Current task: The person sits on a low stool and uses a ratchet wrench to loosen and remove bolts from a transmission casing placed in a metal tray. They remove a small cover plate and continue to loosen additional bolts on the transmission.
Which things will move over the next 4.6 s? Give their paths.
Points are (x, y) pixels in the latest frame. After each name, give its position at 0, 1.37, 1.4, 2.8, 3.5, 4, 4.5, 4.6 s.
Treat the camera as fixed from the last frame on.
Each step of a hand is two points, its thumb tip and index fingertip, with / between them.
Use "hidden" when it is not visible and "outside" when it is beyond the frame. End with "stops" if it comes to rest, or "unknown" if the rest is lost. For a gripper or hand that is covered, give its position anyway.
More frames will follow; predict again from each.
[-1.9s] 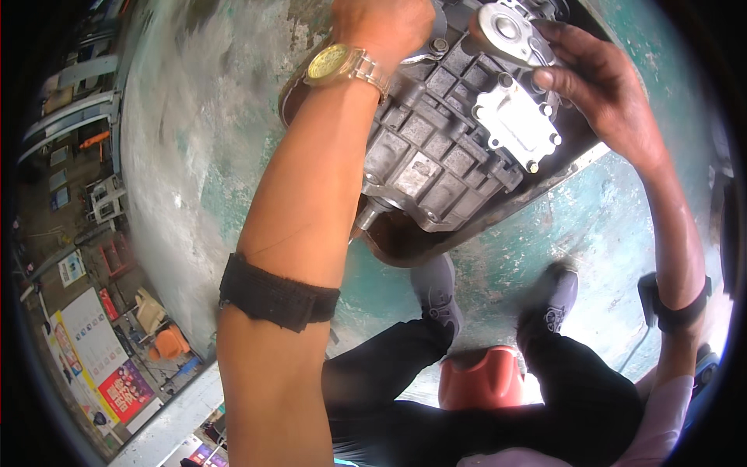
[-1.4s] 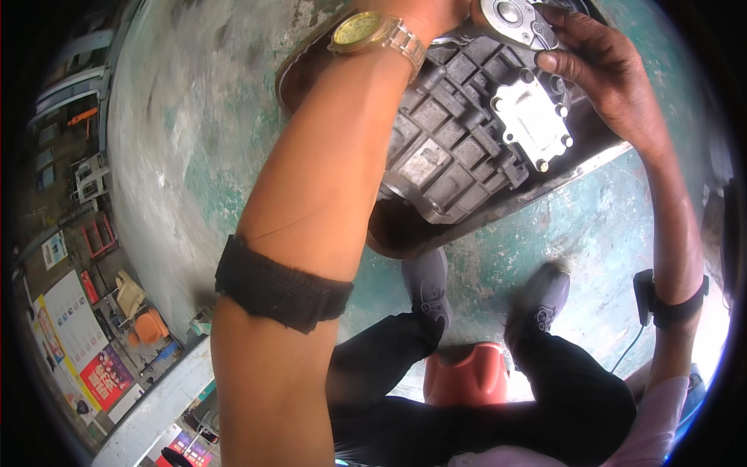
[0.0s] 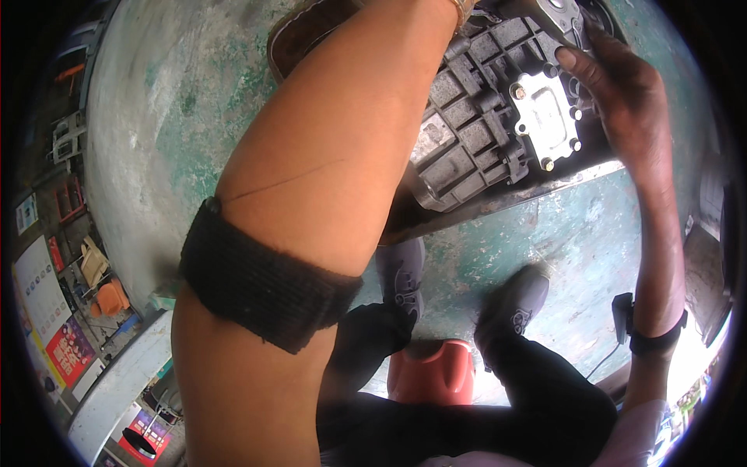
silver ratchet wrench with socket: (572, 28) (575, 17) (575, 17) (574, 40) (592, 251) (582, 253) stops
right hand: (559, 54)/(567, 32) (578, 53)/(562, 28) (579, 53)/(563, 28) (545, 61)/(551, 62) (574, 250)/(576, 240) (604, 187)/(604, 178) (515, 7)/outside (519, 11)/(511, 1)

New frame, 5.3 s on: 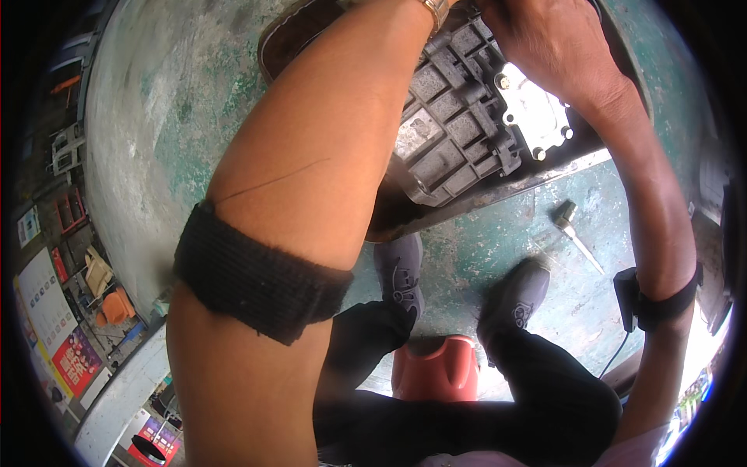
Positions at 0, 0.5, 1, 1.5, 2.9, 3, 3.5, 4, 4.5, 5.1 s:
right hand: (495, 4)/(507, 6) (488, 2)/(504, 21) (492, 4)/(509, 21) (503, 6)/(514, 17) outside outside outside outside outside outside

